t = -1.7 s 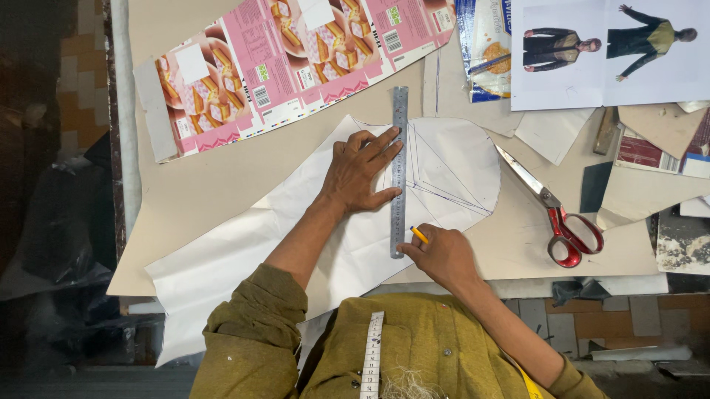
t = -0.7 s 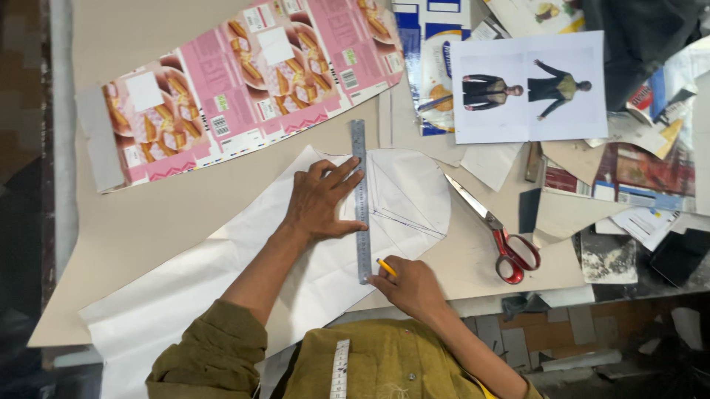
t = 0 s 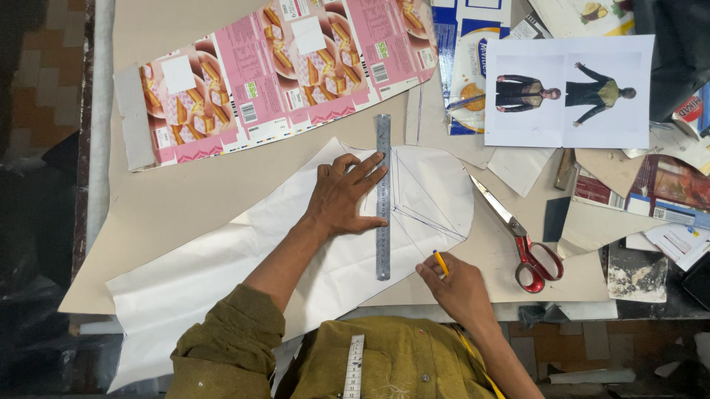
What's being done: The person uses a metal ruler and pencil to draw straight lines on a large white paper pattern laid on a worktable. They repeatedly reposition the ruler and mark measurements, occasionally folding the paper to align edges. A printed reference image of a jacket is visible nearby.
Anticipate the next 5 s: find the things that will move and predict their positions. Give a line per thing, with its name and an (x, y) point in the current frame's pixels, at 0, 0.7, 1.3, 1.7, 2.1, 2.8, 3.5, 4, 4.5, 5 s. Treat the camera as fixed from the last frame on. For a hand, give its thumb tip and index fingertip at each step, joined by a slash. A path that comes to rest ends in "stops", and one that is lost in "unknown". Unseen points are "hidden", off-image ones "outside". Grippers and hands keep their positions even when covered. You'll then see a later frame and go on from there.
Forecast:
white paper sleeve pattern: (286, 250) (302, 238) (244, 194) (223, 213) (240, 224) (238, 222) (182, 235) (198, 220) (207, 207) (216, 202)
metal ruler: (383, 197) (456, 164) (498, 144) (479, 138) stops
yellow pencil: (444, 267) (458, 186) (438, 138) (430, 222) (425, 245) (472, 265) (376, 221) (389, 237) (380, 218) (375, 223)
left hand: (382, 229)/(382, 168) (260, 254)/(233, 198) (134, 194)/(129, 191) (134, 253)/(145, 256) (185, 288)/(191, 254) (351, 223)/(360, 223) (307, 249)/(318, 237) (329, 239)/(333, 230) (344, 249)/(341, 245) (349, 256)/(346, 253)
right hand: (413, 267)/(424, 266) (450, 187)/(464, 165) (416, 164)/(442, 106) (434, 210)/(413, 201) (437, 231)/(410, 221) (512, 237)/(460, 235) (374, 207)/(379, 199) (388, 208)/(376, 208) (372, 223)/(373, 226) (370, 229)/(371, 232)

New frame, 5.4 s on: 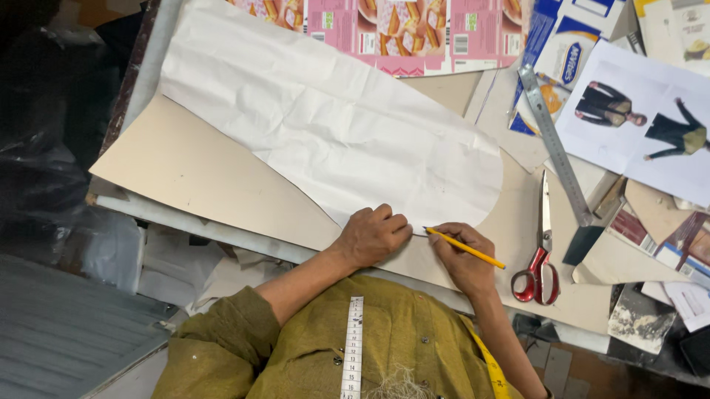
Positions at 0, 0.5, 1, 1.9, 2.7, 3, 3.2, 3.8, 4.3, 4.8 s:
white paper sleeve pattern: (331, 127) (336, 133) (341, 127) (347, 128) (342, 153) (346, 152) (350, 170) stops
metal ruler: (555, 145) (555, 145) (555, 145) (555, 145) (543, 151) (549, 129) (463, 195) (455, 211) stops
yellow pencil: (465, 247) (451, 254) (535, 243) (545, 181) (540, 207) stops
left hand: (404, 234)/(401, 232) (411, 239)/(410, 233) (385, 192)/(391, 184) (344, 116)/(361, 81) (414, 226)/(411, 147) (423, 222)/(437, 155) (430, 210)/(443, 155) (447, 203)/(457, 145) (445, 200)/(457, 142) (446, 199)/(454, 138)
right hand: (434, 233)/(437, 228) (427, 246)/(428, 240) (512, 225)/(513, 216) (549, 211)/(547, 191) (554, 213)/(571, 206) (553, 197)/(561, 203) (467, 245)/(468, 247) (449, 269)/(464, 263) (453, 275)/(468, 266) (455, 273)/(469, 264)

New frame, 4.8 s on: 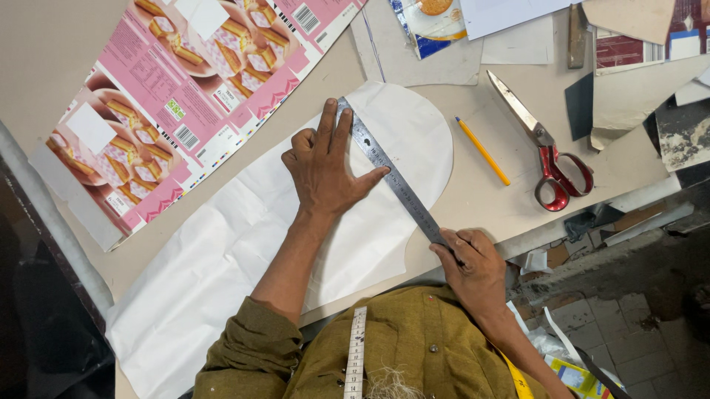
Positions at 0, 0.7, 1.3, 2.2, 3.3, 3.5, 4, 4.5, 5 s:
metal ruler: (398, 183) (395, 178) (389, 177) (392, 179) (396, 187) (384, 191) (374, 183) (372, 185) (384, 176)
yellow pencil: (483, 151) (465, 162) (397, 167) (402, 167) (437, 202) (439, 178) (418, 141) stops
left hand: (385, 177)/(346, 114) (385, 184)/(343, 110) (383, 184)/(342, 110) (383, 185)/(341, 112) (357, 181)/(337, 147) (341, 221)/(318, 180) (332, 224)/(323, 207) (330, 223)/(322, 209) (336, 221)/(344, 204)
right hand: (436, 247)/(444, 231) (466, 182)/(483, 145) (412, 219)/(417, 167) (411, 168)/(406, 164) (438, 222)/(442, 204) (445, 201)/(442, 184) (419, 166)/(425, 143) (425, 159)/(433, 144) (423, 159)/(429, 141)

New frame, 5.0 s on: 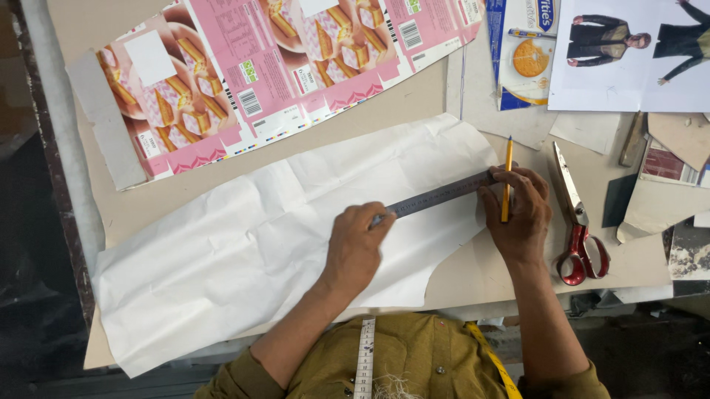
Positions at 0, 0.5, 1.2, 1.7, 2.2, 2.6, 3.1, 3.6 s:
metal ruler: (437, 195) (424, 199) (431, 202) (423, 197) (437, 233) (445, 225) stops
yellow pencil: (507, 180) (434, 208) (491, 184) (487, 197) (485, 285) (492, 287) stops
left hand: (380, 229)/(394, 214) (390, 242)/(405, 208) (390, 246)/(410, 211) (399, 249)/(427, 232) (413, 250)/(428, 221) (409, 246)/(443, 217) (412, 247)/(442, 220) (415, 247)/(442, 218)
right hand: (482, 190)/(495, 175) (432, 205)/(427, 201) (481, 175)/(478, 181) (480, 210)/(479, 190) (468, 284)/(481, 275) (477, 281)/(489, 270) (484, 279)/(495, 262) (481, 284)/(493, 265)

